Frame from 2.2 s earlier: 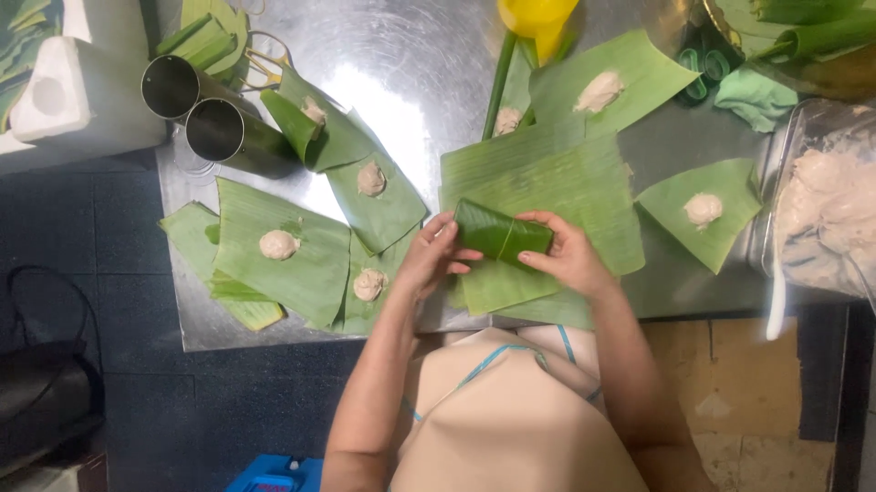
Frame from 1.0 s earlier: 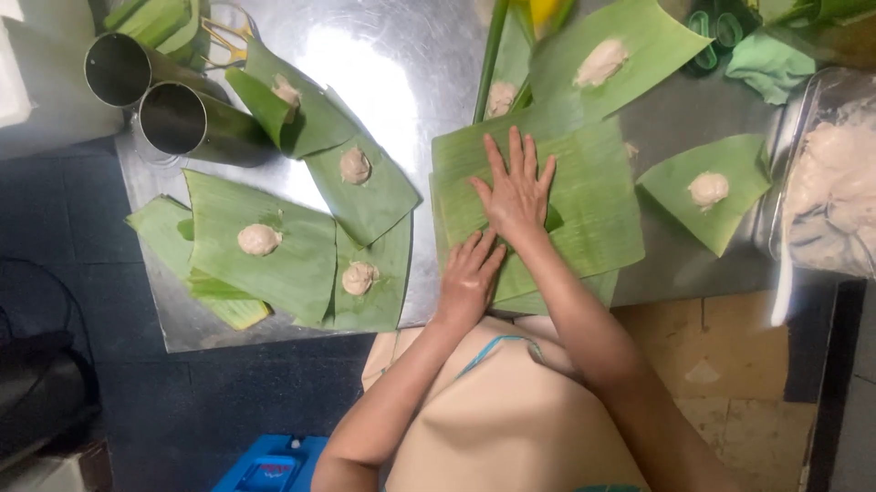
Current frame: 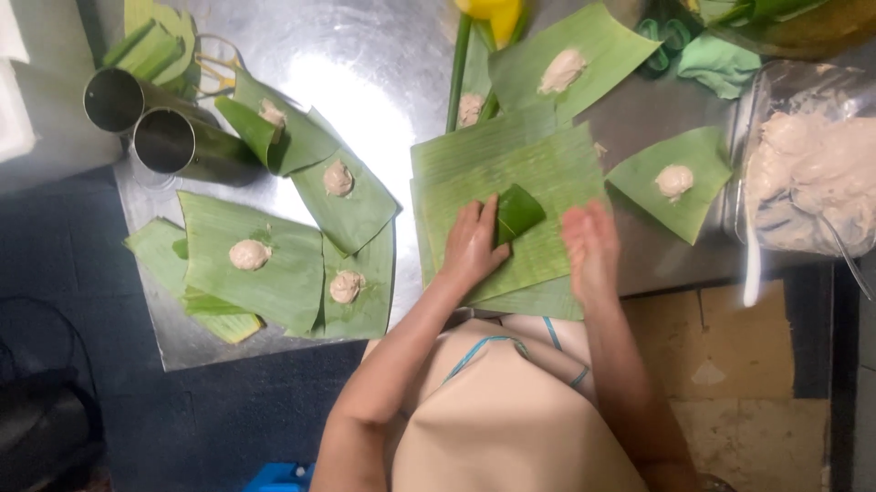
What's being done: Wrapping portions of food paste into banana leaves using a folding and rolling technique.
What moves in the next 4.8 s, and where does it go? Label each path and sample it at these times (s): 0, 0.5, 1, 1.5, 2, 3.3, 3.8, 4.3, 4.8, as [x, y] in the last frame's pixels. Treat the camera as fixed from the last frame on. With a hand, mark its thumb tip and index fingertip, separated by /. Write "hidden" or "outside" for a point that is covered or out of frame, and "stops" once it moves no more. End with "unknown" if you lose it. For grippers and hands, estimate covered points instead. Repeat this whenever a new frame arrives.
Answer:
wrapped banana leaf parcel: [512, 215] [486, 233] [474, 235] [475, 234] [501, 250] [519, 267] [494, 243] [477, 207] [384, 58]
left hand: [507, 250]/[492, 196] [498, 253]/[462, 216] [460, 235]/[469, 218] [452, 224]/[459, 210] [485, 265]/[483, 223] [489, 269]/[494, 243] [474, 232]/[481, 235] [441, 199]/[428, 182] [350, 89]/[345, 89]
right hand: [589, 220]/[594, 204] [528, 219]/[508, 206] [498, 252]/[499, 221] [496, 248]/[498, 214] [490, 271]/[507, 221] [497, 249]/[498, 252] [498, 278]/[502, 222] [527, 233]/[538, 195] [539, 247]/[538, 227]

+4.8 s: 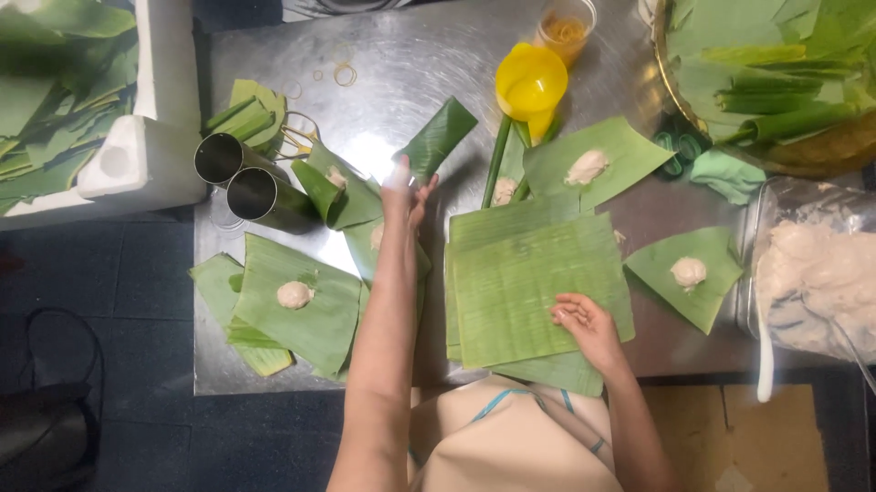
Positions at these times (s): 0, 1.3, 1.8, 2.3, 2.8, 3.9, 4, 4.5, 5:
wrapped banana leaf parcel: [437, 139] [432, 112] [443, 136] stops
large square banana leaf: [539, 290] [539, 290] [539, 290] [543, 295] [536, 274] [497, 263] stops
small banana leaf with paste: [688, 272] [688, 272] [688, 272] [688, 272] [688, 272] [518, 315] [514, 318] [513, 320] [516, 299]
left hand: [403, 160]/[398, 159] [400, 138]/[398, 137] [443, 209]/[430, 194] [465, 265]/[446, 232] [468, 274]/[460, 267] [436, 345]/[434, 310] [447, 351]/[452, 316] [482, 350]/[481, 310] [480, 301]/[470, 304]
right hand: [559, 316]/[559, 296] [573, 317]/[572, 302] [583, 311]/[587, 302] [598, 305]/[629, 280] [601, 326]/[630, 305] [519, 338]/[516, 340] [514, 346]/[512, 348] [548, 342]/[548, 342] [546, 300]/[558, 286]

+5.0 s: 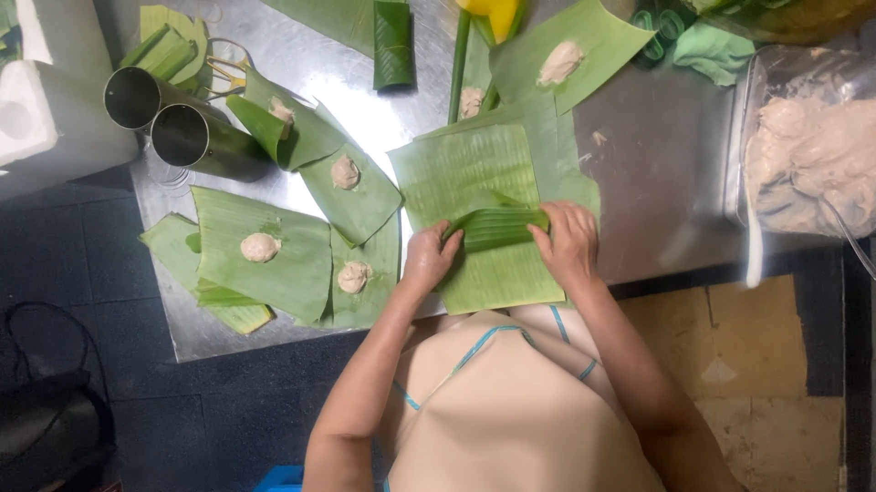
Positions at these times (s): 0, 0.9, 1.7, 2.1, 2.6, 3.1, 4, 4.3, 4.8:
large square banana leaf: [476, 191] [476, 191] [476, 191] [476, 191] [474, 221] [481, 201] stops
small banana leaf with paste: [498, 227] [481, 226] [483, 205] [483, 211] [507, 221] [506, 223] [505, 236] [511, 229] [498, 218]
left hand: [461, 234]/[452, 239] [457, 208]/[456, 200] [466, 202]/[469, 185] [439, 298]/[444, 285] [472, 287]/[467, 260] [495, 246]/[500, 217] [484, 244]/[500, 219] [492, 226]/[505, 214] [475, 208]/[482, 189]
right hand: [530, 225]/[542, 207] [496, 246]/[490, 228] [495, 221]/[492, 201] [493, 231]/[491, 205] [517, 229]/[516, 209] [527, 246]/[520, 210] [528, 244]/[510, 225] [540, 230]/[515, 217] [521, 233]/[512, 213]

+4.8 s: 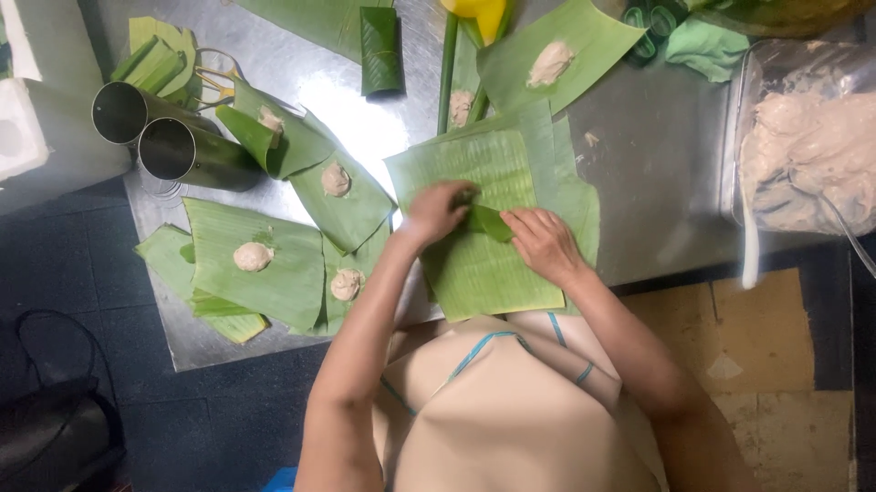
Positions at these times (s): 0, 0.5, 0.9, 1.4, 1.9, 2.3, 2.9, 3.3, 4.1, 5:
large square banana leaf: [479, 191] [479, 191] [479, 191] [479, 191] [471, 204] [467, 199] [460, 203] [458, 206] [457, 204] [451, 214]
small banana leaf with paste: [490, 221] [472, 254] [496, 285] [474, 258] [478, 268] hidden hidden hidden hidden hidden
left hand: [468, 211]/[474, 192] [439, 304]/[447, 291] [492, 290]/[494, 275] [431, 295]/[437, 271] [471, 284]/[461, 284] [467, 243]/[464, 246] [442, 229]/[448, 229] [470, 276]/[470, 258] [419, 259]/[427, 254] [468, 269]/[471, 261]
right hand: [515, 235]/[505, 215] [496, 259]/[493, 238] [501, 276]/[494, 265] [479, 269]/[476, 237] [478, 274]/[471, 257] [507, 256]/[498, 248] [489, 280]/[482, 259] [485, 282]/[480, 260] [484, 285]/[484, 265] [478, 280]/[476, 249]

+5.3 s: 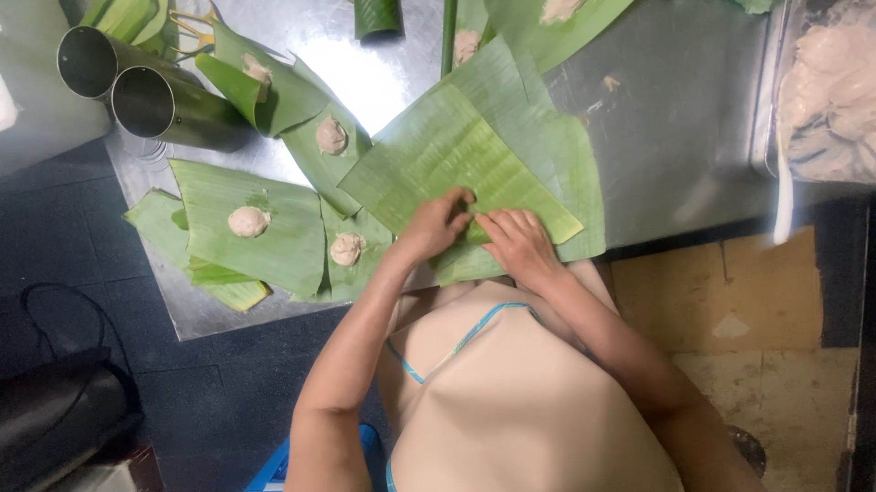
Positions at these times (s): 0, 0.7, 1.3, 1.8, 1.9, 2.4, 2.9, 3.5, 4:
large square banana leaf: [454, 171] [480, 155] [483, 152] [465, 152] [463, 152] [458, 155] [453, 153] [459, 148] [494, 146]
left hand: [469, 220]/[472, 202] [505, 203]/[507, 192] [504, 196]/[505, 188] [506, 199]/[506, 188] [507, 199]/[506, 190] [497, 203]/[494, 202] [457, 232]/[448, 227] [461, 208]/[451, 212] [475, 202]/[468, 183]
right hand: [484, 245]/[478, 219] [526, 213]/[523, 188] [572, 196]/[564, 196] [543, 191]/[538, 160] [525, 195]/[525, 161] [495, 226]/[501, 181] [489, 226]/[491, 184] [484, 225]/[496, 179] [490, 226]/[498, 183]

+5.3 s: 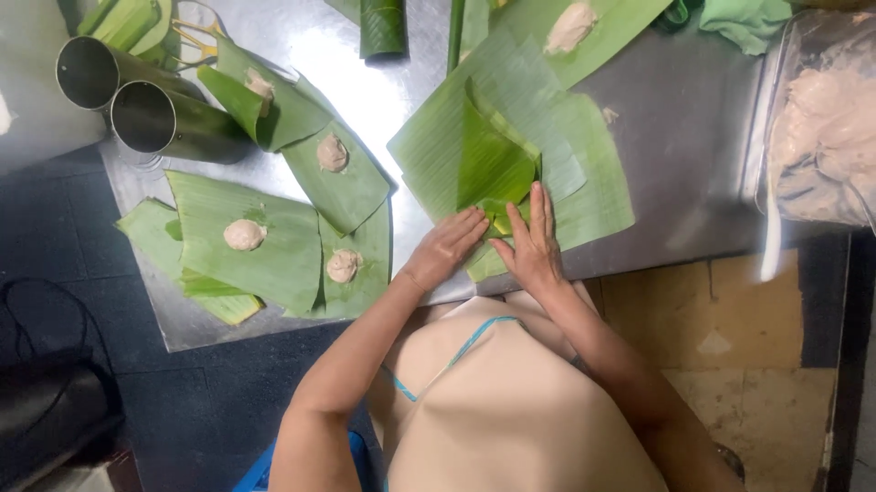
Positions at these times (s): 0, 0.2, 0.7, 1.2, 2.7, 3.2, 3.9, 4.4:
large square banana leaf: [495, 172] [493, 165] [497, 162] [497, 158] [499, 152] [495, 152] [491, 159] [497, 162]
left hand: [478, 238]/[487, 224] [480, 234]/[487, 219] [478, 212]/[478, 200] [480, 211]/[481, 198] [483, 206]/[493, 189] [482, 189]/[488, 179] [484, 210]/[479, 181] [487, 205]/[477, 176]
right hand: [491, 235]/[509, 202] [492, 232]/[508, 200] [503, 215]/[513, 196] [504, 215]/[515, 194] [536, 175]/[532, 161] [512, 177]/[516, 169] [512, 161]/[527, 164] [513, 200]/[524, 161]

